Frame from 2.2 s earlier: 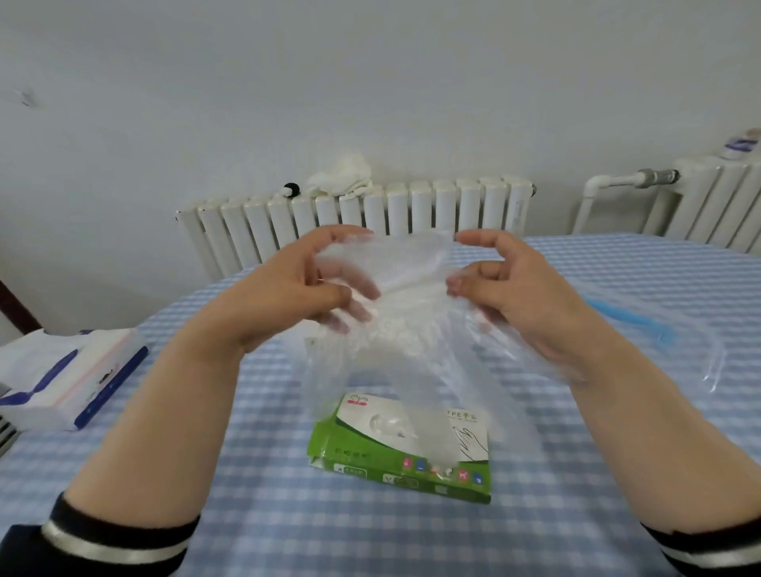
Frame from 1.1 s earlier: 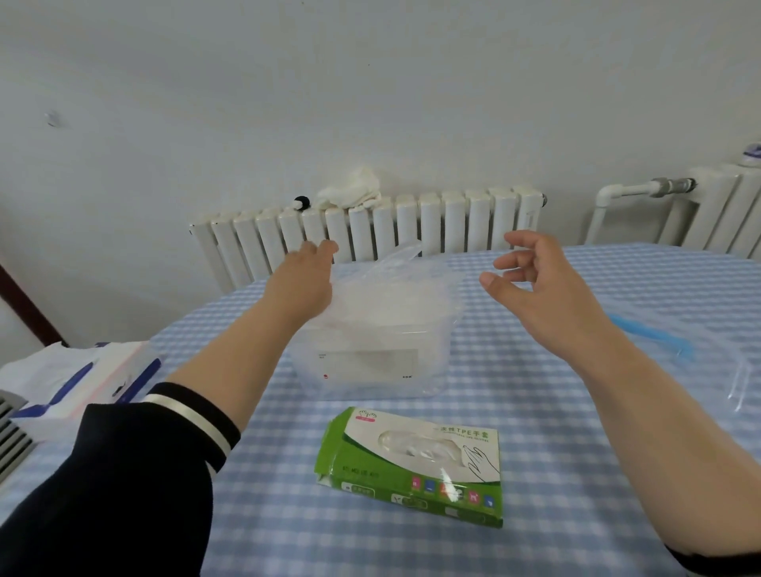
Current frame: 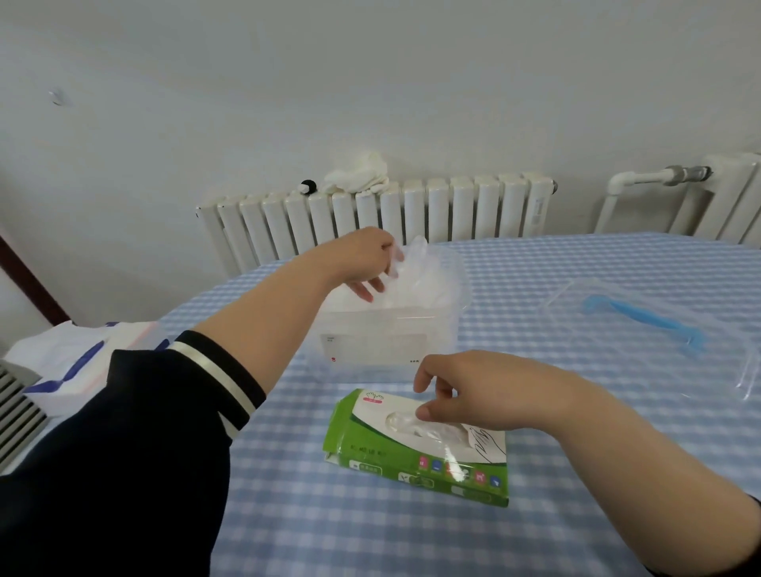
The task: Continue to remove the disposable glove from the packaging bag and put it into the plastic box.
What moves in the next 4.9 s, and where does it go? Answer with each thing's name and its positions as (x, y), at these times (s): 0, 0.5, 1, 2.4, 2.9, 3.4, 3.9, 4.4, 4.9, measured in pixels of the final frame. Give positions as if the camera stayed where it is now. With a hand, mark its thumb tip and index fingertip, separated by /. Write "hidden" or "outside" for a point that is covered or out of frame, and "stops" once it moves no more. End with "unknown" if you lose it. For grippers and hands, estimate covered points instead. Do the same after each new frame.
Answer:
clear disposable glove: hidden hidden hidden hidden hidden (416, 424) (406, 410) (432, 361) (411, 406)
left hand: (392, 255)/(400, 262) (424, 246)/(414, 262) (432, 461)/(422, 384) (422, 460)/(413, 379) (424, 457)/(419, 387) (423, 458)/(418, 384) (424, 454)/(416, 402) (400, 405)/(406, 378) (367, 332)/(389, 326)
right hand: (411, 409)/(410, 385) (410, 425)/(405, 390) (422, 434)/(396, 423) (411, 429)/(389, 429) (408, 410)/(412, 421) (407, 413)/(406, 422) (397, 379)/(389, 390) (433, 284)/(424, 277) (398, 362)/(379, 339)

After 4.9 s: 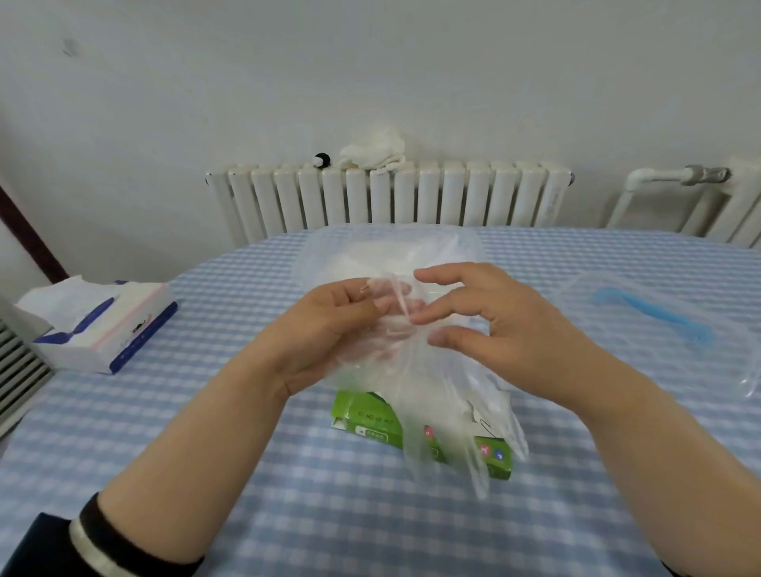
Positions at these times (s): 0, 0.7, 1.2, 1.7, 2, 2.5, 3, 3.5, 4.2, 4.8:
green and white glove package: (422, 427) (422, 427) (422, 427) (422, 427) (422, 427) (422, 427) (422, 427) (422, 427) (436, 428) (440, 429)
clear disposable glove: (430, 375) (441, 375) (444, 325) (410, 240) (411, 257) (405, 261) (421, 273) hidden hidden hidden
left hand: (391, 300)/(411, 297) (415, 251)/(426, 286) (404, 239)/(418, 253) (400, 213)/(383, 198) (381, 265)/(363, 228) (379, 245)/(353, 234) (414, 291)/(395, 283) (421, 218)/(437, 213) (432, 438)/(429, 349) (441, 440)/(440, 373)
right hand: (420, 331)/(403, 307) (435, 332)/(433, 311) (468, 285)/(477, 267) (530, 236)/(545, 215) (493, 257)/(506, 230) (460, 292)/(463, 269) (442, 319)/(444, 295) (431, 402)/(417, 380) (408, 408)/(397, 396) (399, 370)/(401, 379)

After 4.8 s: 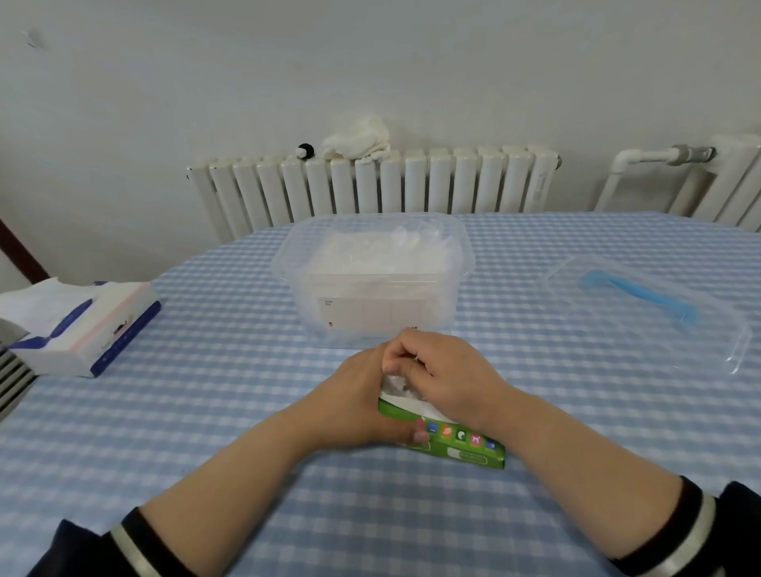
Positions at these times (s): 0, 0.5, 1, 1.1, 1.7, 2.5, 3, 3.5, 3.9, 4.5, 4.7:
green and white glove package: (428, 419) (426, 407) (408, 407) stops
clear disposable glove: (398, 381) (434, 306) (423, 346) (415, 336) (419, 345) (407, 305) (415, 275) (405, 236) (378, 250) (400, 256) (404, 265)
clear disposable glove: hidden (463, 330) (461, 364) (458, 361) (452, 352) (453, 315) (483, 282) (547, 208) (549, 231) (575, 228) (571, 234)
left hand: (429, 430)/(427, 362) (421, 427)/(416, 367) (413, 277)/(413, 254) (420, 253)/(418, 255) (443, 212)/(417, 252) (460, 191)/(455, 232) (478, 154)/(465, 209) (422, 130)/(421, 158) (334, 193)/(324, 201) (416, 275)/(421, 249) (423, 275)/(406, 265)
right hand: (385, 361)/(387, 371) (472, 238)/(465, 255) (442, 277)/(430, 304) (456, 253)/(424, 296) (464, 256)/(449, 268) (470, 258)/(472, 242) (526, 217)/(520, 227) (666, 173)/(627, 185) (627, 165)/(620, 184) (702, 151)/(683, 184) (687, 143)/(666, 183)

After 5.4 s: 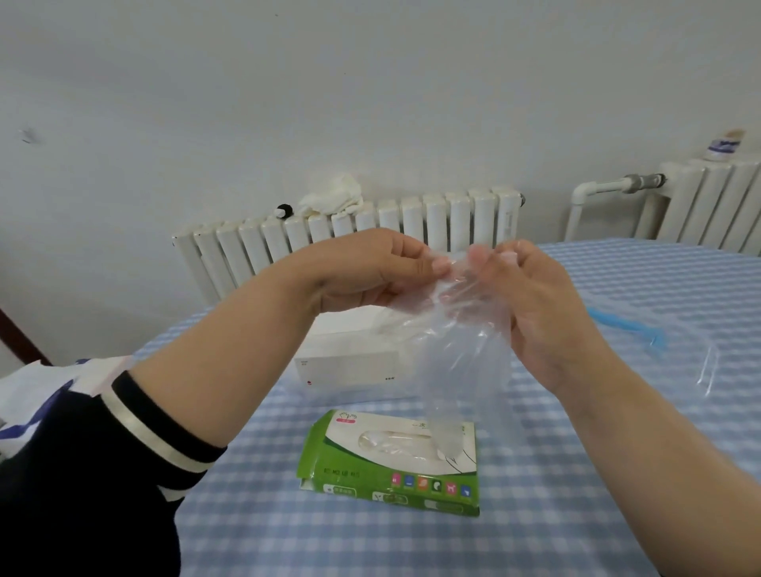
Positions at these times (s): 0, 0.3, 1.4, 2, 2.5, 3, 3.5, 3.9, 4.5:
clear disposable glove: (458, 339) (428, 308) (365, 305) (365, 305) hidden hidden hidden hidden hidden
clear disposable glove: hidden hidden hidden hidden (367, 437) (394, 392) (391, 378) (377, 390) (403, 359)
left hand: (450, 265)/(433, 288) (408, 227)/(403, 240) (327, 288)/(322, 317) (404, 489)/(398, 397) (404, 486)/(393, 386) (403, 487)/(389, 415) (301, 344)/(380, 356) (357, 332)/(368, 326) (395, 292)/(397, 291)
right hand: (469, 245)/(466, 268) (447, 286)/(465, 247) (407, 353)/(405, 347) (399, 453)/(371, 451) (370, 441)/(379, 441) (417, 321)/(413, 330) (411, 323)/(391, 352) (402, 341)/(401, 356) (416, 326)/(423, 345)

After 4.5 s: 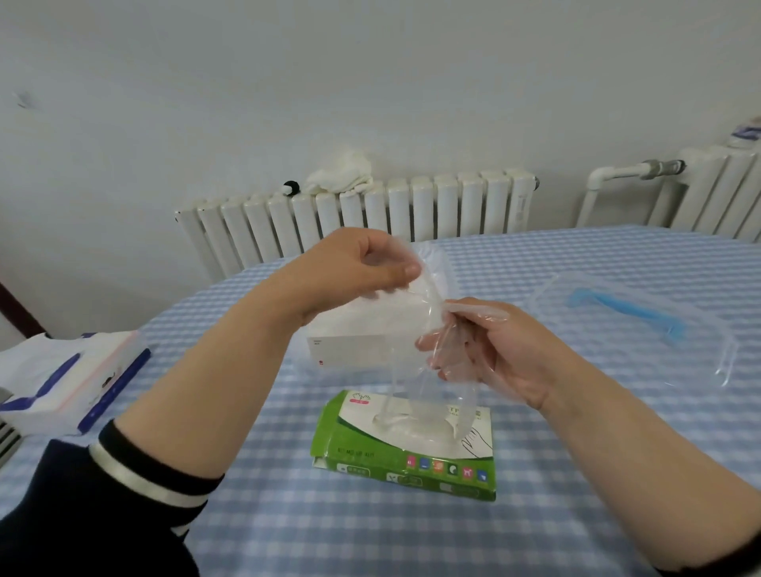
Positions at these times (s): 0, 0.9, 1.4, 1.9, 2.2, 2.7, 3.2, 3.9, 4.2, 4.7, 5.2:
clear disposable glove: (428, 339) (373, 281) (364, 277) (364, 277) hidden hidden hidden hidden hidden hidden hidden
clear disposable glove: hidden hidden hidden hidden hidden (370, 428) (353, 400) (359, 369) (384, 318) (353, 291) (361, 285)
left hand: (417, 271)/(418, 270) (318, 261)/(324, 235) (321, 266)/(319, 265) (380, 357)/(378, 355) (414, 462)/(397, 369) (406, 479)/(401, 400) (407, 477)/(403, 397) (367, 265)/(399, 307) (400, 223)/(404, 226) (300, 258)/(315, 207) (308, 248)/(339, 242)
right hand: (438, 307)/(446, 327) (444, 294)/(422, 307) (403, 350)/(402, 353) (397, 418)/(379, 410) (392, 426)/(375, 416) (382, 408)/(386, 417) (414, 324)/(414, 334) (416, 307)/(424, 307) (419, 302)/(434, 249) (397, 352)/(400, 319) (387, 372)/(385, 372)

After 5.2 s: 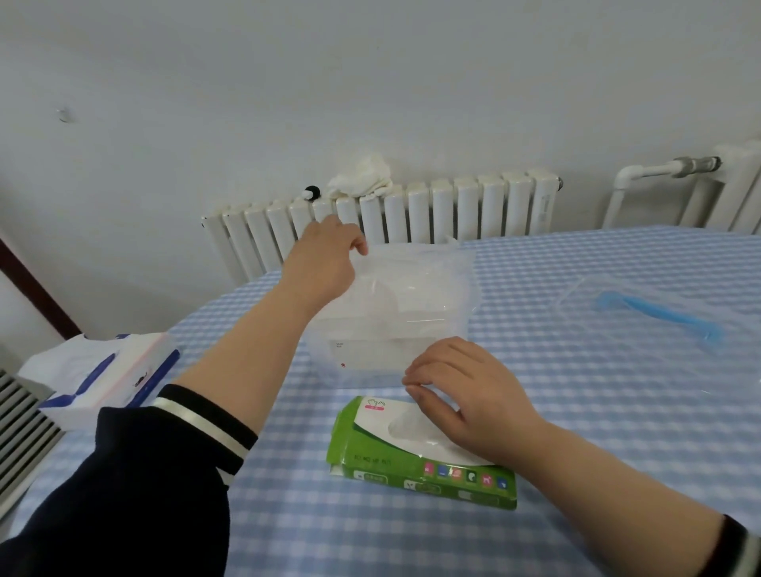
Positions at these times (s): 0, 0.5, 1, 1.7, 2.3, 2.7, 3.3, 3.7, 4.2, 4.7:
clear disposable glove: (386, 289) (417, 293) (416, 267) (411, 288) (405, 280) (410, 284) (407, 289) (407, 289) (407, 289) hidden
clear disposable glove: (414, 428) (414, 428) (423, 420) (424, 420) (418, 426) (419, 423) (420, 423) (421, 418) (413, 396) (478, 335)
left hand: (331, 253)/(361, 246) (437, 310)/(425, 307) (401, 254)/(399, 265) (399, 297)/(406, 309) (380, 255)/(384, 262) (368, 303)/(373, 307) (421, 263)/(406, 287) (442, 461)/(425, 385) (437, 460)/(421, 396) (427, 435)/(424, 414)
right hand: (410, 376)/(408, 376) (407, 383)/(407, 384) (394, 433)/(393, 402) (392, 417)/(397, 412) (402, 400)/(405, 415) (401, 401)/(403, 415) (399, 410)/(399, 409) (409, 398)/(414, 406) (432, 337)/(423, 350) (525, 228)/(505, 248)

